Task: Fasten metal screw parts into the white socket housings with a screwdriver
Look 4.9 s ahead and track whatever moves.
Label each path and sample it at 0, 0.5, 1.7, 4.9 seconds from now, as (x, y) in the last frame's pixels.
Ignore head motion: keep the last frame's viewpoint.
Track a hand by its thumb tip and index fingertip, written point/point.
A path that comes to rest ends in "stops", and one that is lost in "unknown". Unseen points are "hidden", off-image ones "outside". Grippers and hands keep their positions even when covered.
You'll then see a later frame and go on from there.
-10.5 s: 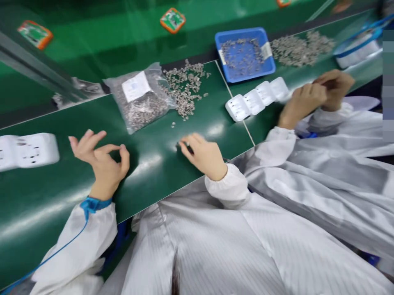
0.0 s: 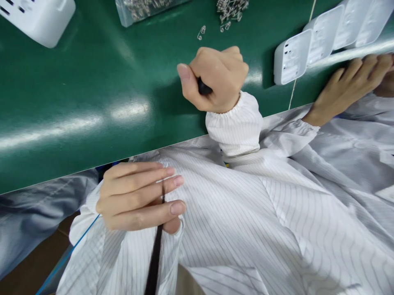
white socket housing: (292, 57) (292, 57) (292, 57) (199, 100)
black screwdriver: (204, 86) (204, 86) (254, 100) hidden
left hand: (175, 227)/(174, 200) (170, 221)/(168, 202) (172, 156)/(178, 157) (205, 116)/(210, 89)
right hand: (156, 69)/(186, 83) (157, 65)/(186, 82) (210, 132)/(214, 126) unknown

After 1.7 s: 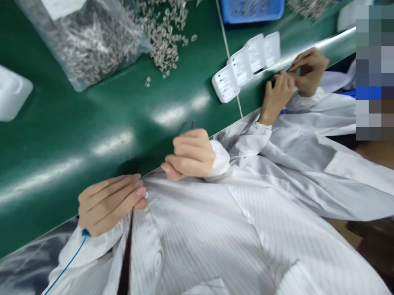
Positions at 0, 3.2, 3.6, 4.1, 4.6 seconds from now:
white socket housing: (225, 84) (163, 129) (69, 137) (34, 93) outside
black screwdriver: (192, 129) hidden (174, 122) (171, 124) (170, 123)
left hand: (143, 188)/(146, 188) (169, 142)/(165, 121) (88, 138)/(49, 149) (50, 97)/outside outside

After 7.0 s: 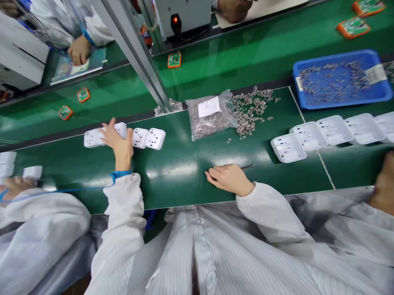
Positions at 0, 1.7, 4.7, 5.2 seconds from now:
white socket housing: (288, 148) (289, 149) (206, 175) (171, 143)
black screwdriver: (240, 168) (286, 170) hidden (220, 172)
white socket housing: (120, 131) hidden (105, 137) (105, 137)
white socket housing: (105, 135) hidden (93, 141) (93, 141)
white socket housing: (92, 138) hidden hidden (79, 144)
right hand: (207, 172)/(216, 177) (279, 162)/(277, 157) unknown

